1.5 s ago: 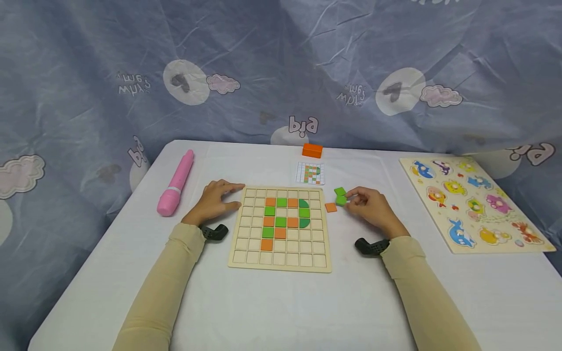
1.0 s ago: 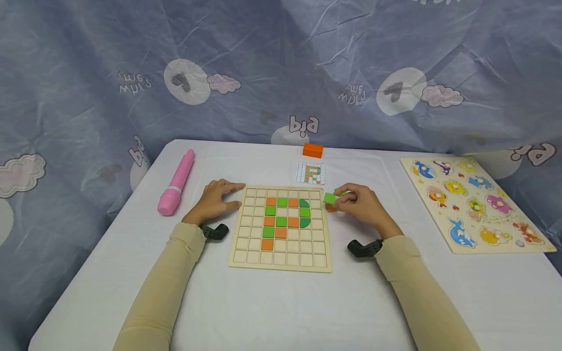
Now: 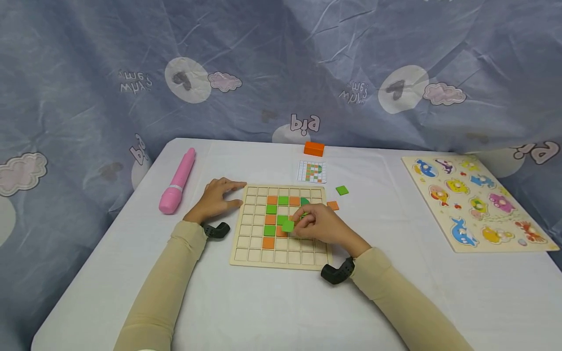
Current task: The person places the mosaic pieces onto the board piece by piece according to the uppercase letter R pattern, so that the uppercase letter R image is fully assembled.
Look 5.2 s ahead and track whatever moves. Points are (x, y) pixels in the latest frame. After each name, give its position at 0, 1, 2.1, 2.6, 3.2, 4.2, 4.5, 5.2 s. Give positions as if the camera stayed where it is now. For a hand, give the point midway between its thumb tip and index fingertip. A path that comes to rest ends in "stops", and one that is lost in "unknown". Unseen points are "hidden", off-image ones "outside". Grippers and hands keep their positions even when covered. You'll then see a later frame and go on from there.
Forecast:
green square mosaic tile: (288, 226) (270, 254) stops
right hand: (300, 229) (282, 258) (281, 258) (300, 232) (343, 201) (344, 206) (343, 208) (343, 218)

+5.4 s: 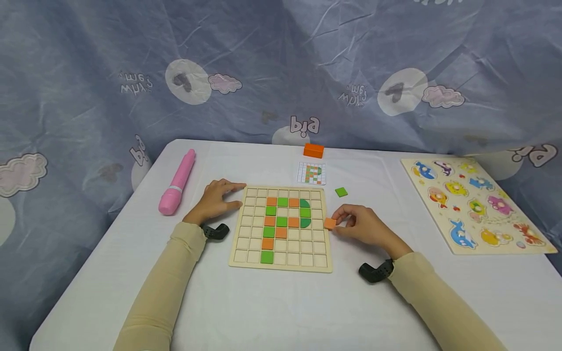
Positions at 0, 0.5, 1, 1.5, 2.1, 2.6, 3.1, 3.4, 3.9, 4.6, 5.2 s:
orange square mosaic tile: (330, 223) (322, 236) (316, 246) (308, 257) stops
right hand: (341, 227) (333, 241) (327, 251) (320, 261) (319, 262) (318, 260) (327, 235) (340, 209) (349, 189) (351, 191) (350, 196)

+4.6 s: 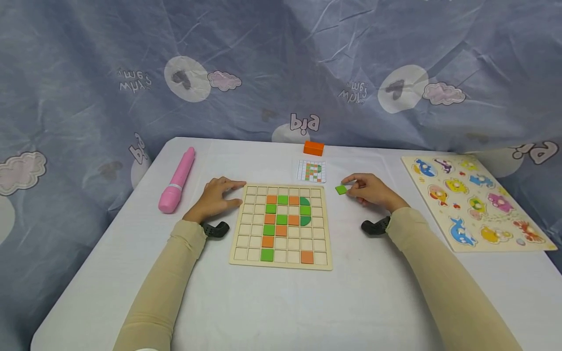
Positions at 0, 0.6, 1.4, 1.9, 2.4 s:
green square mosaic tile: (342, 189) (340, 192) (318, 214) (304, 230) (295, 240)
right hand: (351, 189) (350, 194) (330, 218) (316, 233) (307, 244)

